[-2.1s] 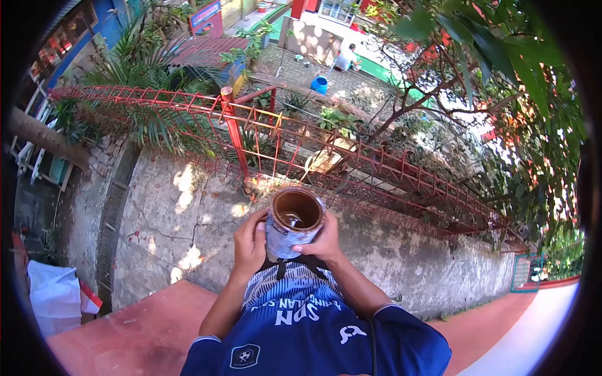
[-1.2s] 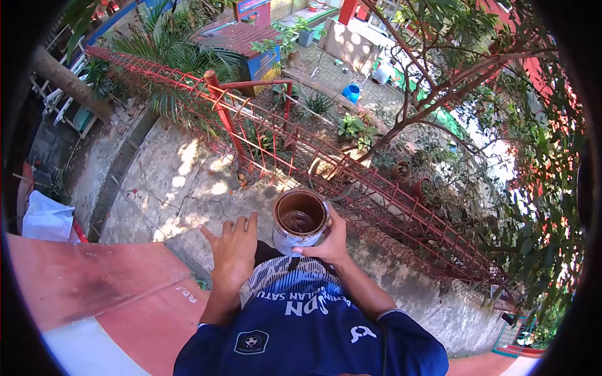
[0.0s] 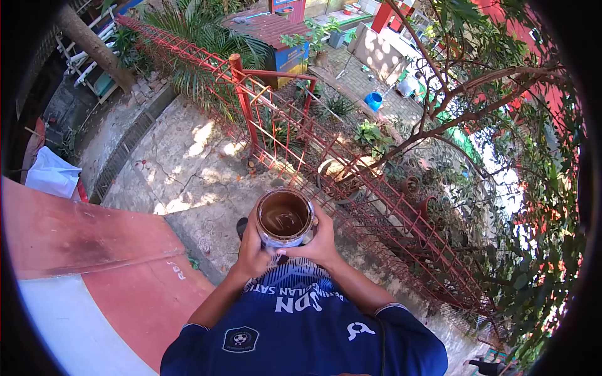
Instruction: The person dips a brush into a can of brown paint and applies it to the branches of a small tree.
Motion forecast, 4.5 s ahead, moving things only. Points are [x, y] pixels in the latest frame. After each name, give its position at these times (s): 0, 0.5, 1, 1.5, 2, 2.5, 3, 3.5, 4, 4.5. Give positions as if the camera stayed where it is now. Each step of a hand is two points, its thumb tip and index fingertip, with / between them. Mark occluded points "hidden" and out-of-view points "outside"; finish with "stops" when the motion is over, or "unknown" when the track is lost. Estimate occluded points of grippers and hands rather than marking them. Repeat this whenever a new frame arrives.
open can of brown paint: [285, 219] [294, 226] [294, 229] [267, 214] [254, 210] [274, 216] [283, 220] [289, 210] [290, 203] [294, 200]
wooden-handled paintbrush: hidden hidden hidden [305, 197] [351, 156] [344, 157] [364, 124] [341, 157] [360, 142] [361, 145]
left hand: [282, 247]/[266, 200] [272, 215]/[290, 211] [276, 213]/[297, 211] [260, 190]/[282, 192] [245, 188]/[267, 187] [260, 197]/[283, 191] [266, 202]/[286, 194] [271, 192]/[289, 186] [273, 184]/[291, 178] [275, 183]/[292, 176]
right hand: [280, 249]/[295, 202] [292, 254]/[312, 208] [290, 256]/[312, 206] [281, 245]/[304, 175] [365, 156]/[368, 159] [343, 162]/[347, 165] [364, 121]/[366, 122] [345, 156]/[352, 161] [364, 144]/[367, 148] [373, 138]/[381, 143]

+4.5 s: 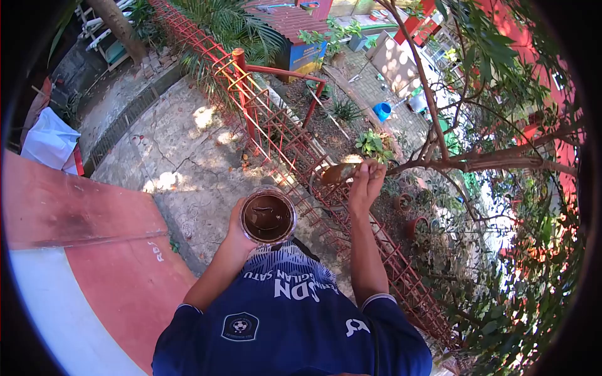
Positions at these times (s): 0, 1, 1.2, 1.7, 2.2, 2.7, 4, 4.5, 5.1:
open can of brown paint: [268, 216] [278, 199] [276, 195] [283, 181] [282, 176] [282, 175] [272, 181] [269, 186] [272, 183]
wooden-handled paintbrush: [349, 171] [362, 172] [366, 176] [358, 188] [367, 180] [355, 181] [344, 192] [370, 162] [346, 196]
left hand: [252, 196]/[270, 192] [268, 176]/[294, 182] [270, 173]/[293, 178] [279, 159]/[303, 168] [280, 153]/[301, 163] [280, 149]/[303, 161] [266, 158]/[288, 165] stops
right hand: [363, 166]/[370, 173] [372, 168]/[376, 170] [369, 174]/[372, 178] [366, 182]/[371, 191] [388, 176]/[380, 183] [378, 173]/[368, 178] [370, 176]/[361, 184] [386, 151]/[378, 155] [368, 191]/[357, 199]

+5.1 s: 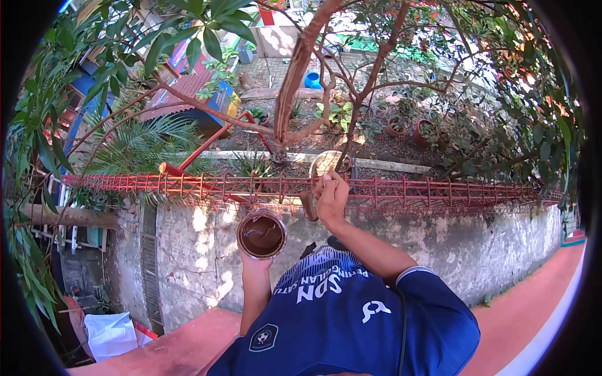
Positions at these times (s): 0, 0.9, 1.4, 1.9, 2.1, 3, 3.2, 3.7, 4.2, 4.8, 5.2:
wooden-handled paintbrush: [313, 196] [327, 191] [321, 172] [314, 165] [312, 171] [327, 180] [323, 188] [345, 200] [312, 203] [321, 188] [326, 187]
left hand: [244, 224]/[261, 213] [243, 219]/[261, 210] [229, 253]/[237, 246] [230, 245]/[244, 237] [243, 218]/[262, 209] [244, 228]/[262, 218] [246, 220]/[265, 212] [246, 223]/[265, 214] [247, 229]/[262, 220] stops
right hand: [325, 174]/[324, 188] [345, 170]/[345, 184] [334, 152]/[334, 165] [320, 154]/[317, 164] [332, 151]/[329, 163] [353, 164]/[349, 175] [353, 179]/[351, 189] [357, 199]/[354, 205] [321, 201]/[320, 206] [326, 190]/[326, 199] [346, 175]/[342, 189]

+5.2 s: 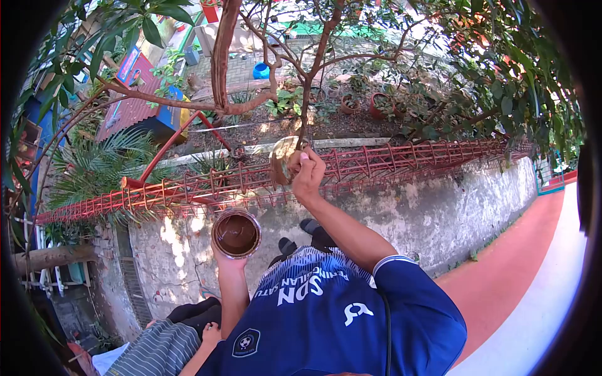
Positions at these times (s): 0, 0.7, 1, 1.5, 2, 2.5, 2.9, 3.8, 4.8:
open can of brown paint: [236, 233] [233, 239] [235, 242] [246, 237] [241, 238] [234, 242] [236, 240] [236, 247] [242, 249]
wooden-handled paintbrush: [286, 168] [280, 160] [280, 148] [287, 179] [283, 180] [276, 143] [289, 162] [291, 154] [292, 135]
left hand: [216, 224]/[231, 212] [207, 233]/[223, 218] [214, 237]/[228, 223] [225, 229]/[239, 218] [216, 233]/[229, 220] [212, 237]/[224, 222] [211, 237]/[223, 223] [213, 245]/[224, 230] [217, 247]/[229, 231]
right hand: [303, 153]/[302, 167] [290, 129]/[292, 142] [291, 129]/[293, 142] [302, 166]/[301, 179] [292, 149]/[293, 165] [282, 113]/[282, 125] [302, 137]/[301, 151] [303, 129]/[303, 142] [305, 117]/[305, 131]

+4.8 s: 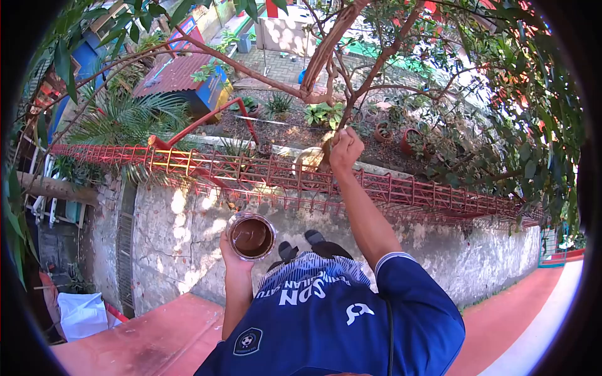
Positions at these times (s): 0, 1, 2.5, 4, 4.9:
open can of brown paint: [251, 236] [253, 234] [256, 232] [249, 261] [263, 240]
wooden-handled paintbrush: [330, 144] [333, 155] [332, 183] [331, 153] [323, 174]
left hand: [227, 227]/[244, 215] [231, 224]/[248, 211] [233, 221]/[250, 212] [221, 255]/[238, 242] [240, 227]/[261, 217]
right hand: [347, 130]/[343, 144] [350, 131]/[347, 143] [355, 159]/[350, 173] [348, 130]/[343, 145] [328, 144]/[336, 155]

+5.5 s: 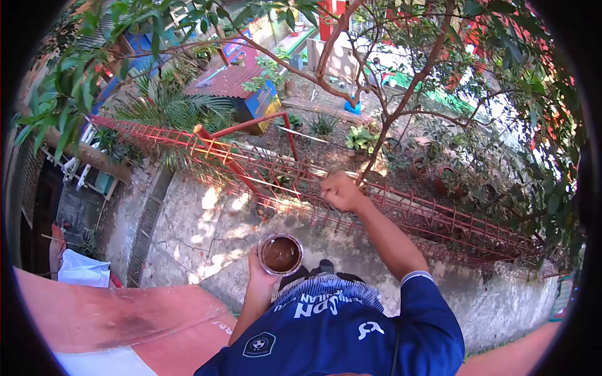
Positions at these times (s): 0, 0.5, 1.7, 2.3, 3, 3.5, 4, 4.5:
open can of brown paint: [280, 254] [291, 235] [305, 249] [304, 245] [311, 242] [317, 245] [320, 246] [311, 249]
wooden-handled paintbrush: [326, 195] [354, 223] [363, 229] [380, 226] [380, 232] [380, 234] [340, 247] [324, 248]
left hand: [258, 241]/[275, 234] [274, 222]/[290, 217] [288, 232]/[305, 229] [286, 228]/[305, 225] [295, 224]/[314, 222] [294, 233]/[312, 228] [296, 234]/[314, 229] [288, 237]/[303, 232]
right hand: [327, 190]/[332, 193] [351, 226]/[359, 229] [354, 239]/[365, 238] [391, 231]/[401, 231] [373, 233]/[387, 230] [402, 234]/[421, 238] [344, 251]/[370, 244] [317, 252]/[339, 246]

